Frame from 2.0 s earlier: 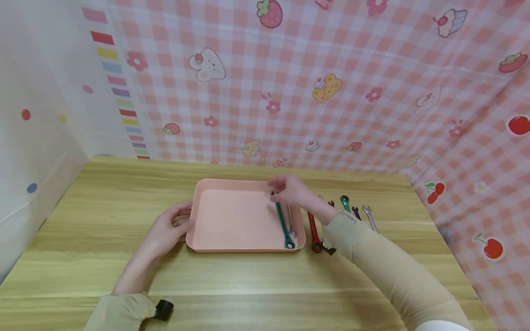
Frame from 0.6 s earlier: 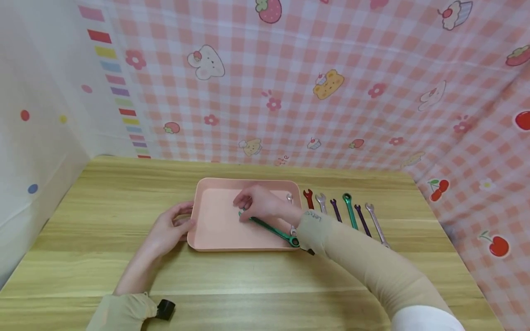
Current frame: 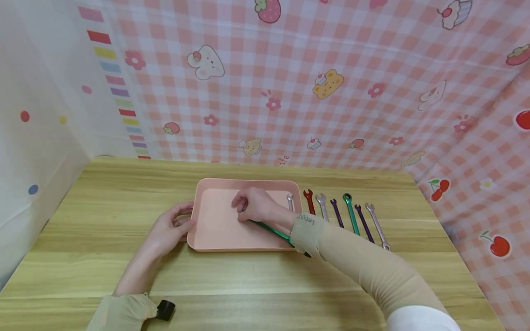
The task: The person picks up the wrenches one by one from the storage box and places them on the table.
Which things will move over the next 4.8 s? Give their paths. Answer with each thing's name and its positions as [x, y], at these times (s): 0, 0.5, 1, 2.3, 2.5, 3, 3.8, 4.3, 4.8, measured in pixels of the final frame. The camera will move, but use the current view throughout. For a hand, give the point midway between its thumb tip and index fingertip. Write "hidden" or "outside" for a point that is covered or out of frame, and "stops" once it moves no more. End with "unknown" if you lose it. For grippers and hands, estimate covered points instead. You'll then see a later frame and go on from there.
green ratcheting combination wrench: [269, 228] [268, 228] [268, 227] [278, 215] [286, 205] [332, 203] [396, 223] [396, 224] [395, 227]
right hand: [236, 212] [233, 213] [233, 214] [255, 191] [267, 177] [316, 171] [376, 191] [370, 194] [371, 197]

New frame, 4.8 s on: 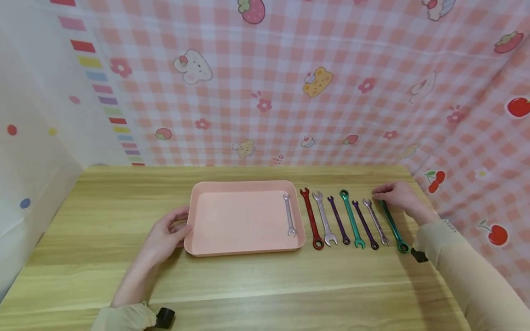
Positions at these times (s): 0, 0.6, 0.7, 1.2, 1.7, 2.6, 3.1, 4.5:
small silver open-end wrench: [289, 214] [289, 214] [289, 214] [289, 214] [289, 214] [289, 214] [277, 217] [259, 216]
right hand: [368, 192] [368, 193] [368, 193] [364, 186] [309, 179] [259, 194] [246, 199] [234, 205]

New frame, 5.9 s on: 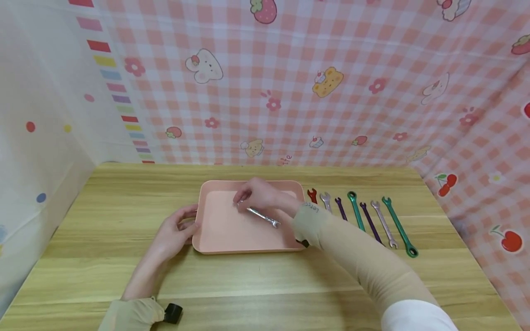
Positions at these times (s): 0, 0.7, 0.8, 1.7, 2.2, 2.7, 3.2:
small silver open-end wrench: [259, 214] [262, 219] [262, 216] [361, 198] [404, 212] [414, 222] [412, 225]
right hand: [237, 205] [244, 201] [246, 196] [350, 174] [390, 188] [393, 201] [389, 200]

